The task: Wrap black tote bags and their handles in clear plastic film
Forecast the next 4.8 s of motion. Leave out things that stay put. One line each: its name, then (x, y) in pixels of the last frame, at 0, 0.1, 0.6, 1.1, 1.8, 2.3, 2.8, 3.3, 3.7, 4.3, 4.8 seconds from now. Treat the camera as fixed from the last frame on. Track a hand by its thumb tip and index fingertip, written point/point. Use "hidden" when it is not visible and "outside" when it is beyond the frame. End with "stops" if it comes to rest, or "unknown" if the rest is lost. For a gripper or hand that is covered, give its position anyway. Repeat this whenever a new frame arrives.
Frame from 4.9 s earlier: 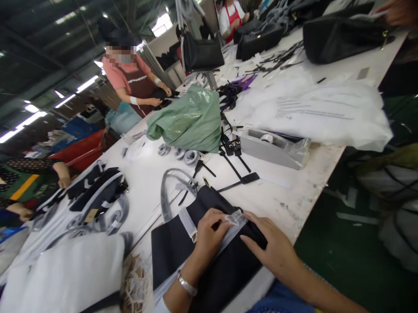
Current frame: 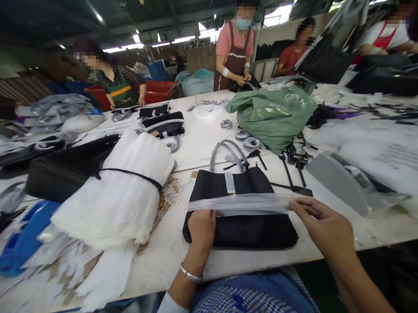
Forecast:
left hand: (210, 210)/(208, 213) (210, 210)/(208, 210) (209, 211)/(210, 209) (237, 233)/(240, 218) (226, 229)/(231, 213) (219, 227)/(230, 214) unknown
right hand: (290, 202)/(292, 201) (287, 204)/(290, 204) (280, 207)/(282, 206) (281, 207)/(283, 206) (286, 205)/(283, 204) (281, 205)/(284, 203) (284, 206)/(284, 203) (304, 205)/(299, 206) (371, 177)/(364, 177) (355, 171)/(364, 180) outside

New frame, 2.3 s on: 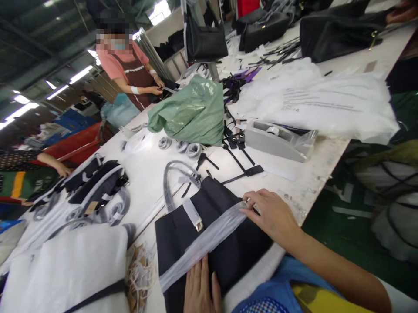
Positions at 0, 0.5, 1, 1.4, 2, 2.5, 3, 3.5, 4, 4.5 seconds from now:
clear plastic film strip: (205, 243) (207, 241) (203, 247) (205, 243) (204, 242) (205, 245) (197, 251) (198, 254) stops
piece of clear tape: hidden hidden hidden hidden hidden (318, 132) (322, 140) (241, 216) (231, 209) (236, 207)
right hand: (242, 208)/(244, 203) (245, 206)/(244, 201) (259, 194)/(257, 196) (287, 133)/(284, 133) (274, 134)/(285, 137) (319, 121)/(327, 125) (321, 149)/(329, 150) (247, 223)/(249, 222) (234, 212)/(240, 209) (233, 214)/(238, 203)

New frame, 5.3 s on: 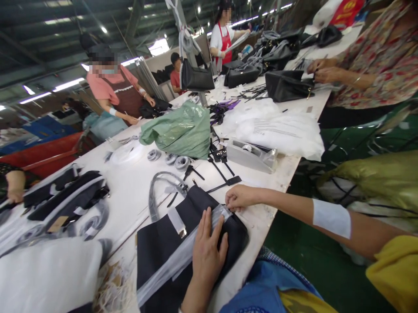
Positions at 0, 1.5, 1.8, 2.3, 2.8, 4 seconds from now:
clear plastic film strip: (182, 256) (182, 256) (183, 255) (183, 257) (182, 255) (185, 247)
left hand: (222, 235)/(223, 216) (219, 236)/(222, 217) (219, 237)/(222, 218) (220, 237)/(223, 216) (222, 239)/(223, 218) (166, 287)/(177, 259)
right hand: (227, 209)/(228, 209) (227, 208)/(224, 206) (223, 209)/(217, 203) (229, 218)/(223, 200) (228, 222)/(216, 211) (230, 229)/(220, 211)

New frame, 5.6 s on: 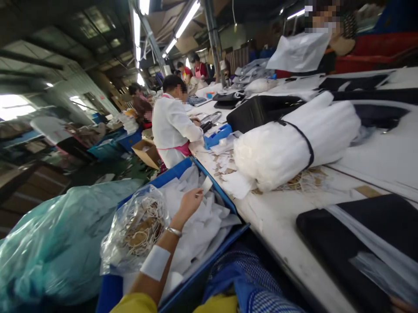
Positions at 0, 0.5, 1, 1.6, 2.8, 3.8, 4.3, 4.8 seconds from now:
black tote bag: (366, 252) (366, 252) (366, 252) (389, 288) (361, 280) (405, 292) outside (368, 284)
white foam strip: (205, 187) (204, 182) (247, 188) hidden hidden hidden hidden hidden
left hand: (204, 195)/(206, 192) (209, 186)/(206, 179) (243, 165)/(242, 158) unknown

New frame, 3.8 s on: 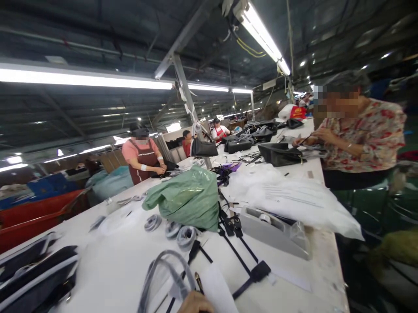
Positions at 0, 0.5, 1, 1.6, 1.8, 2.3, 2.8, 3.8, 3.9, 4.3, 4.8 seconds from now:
white foam strip: (233, 312) outside outside outside outside outside outside outside outside outside outside

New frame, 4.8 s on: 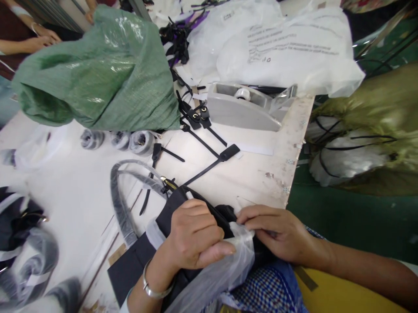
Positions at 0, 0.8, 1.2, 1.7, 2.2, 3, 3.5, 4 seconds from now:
black tote bag: (193, 252) (183, 260) outside outside stops
clear plastic film strip: (216, 278) (216, 278) (216, 278) (187, 298) (177, 305) (187, 289) (184, 287) (186, 307)
white foam strip: (236, 228) (235, 223) (219, 221) hidden hidden hidden hidden hidden
left hand: (236, 250)/(222, 242) (227, 204)/(226, 198) (193, 200)/(204, 185) outside outside/(202, 306) outside outside outside
right hand: (255, 228)/(244, 235) (251, 222)/(246, 229) (258, 262)/(236, 232) (220, 253)/(203, 220) (232, 300)/(207, 307) outside outside/(184, 288) outside

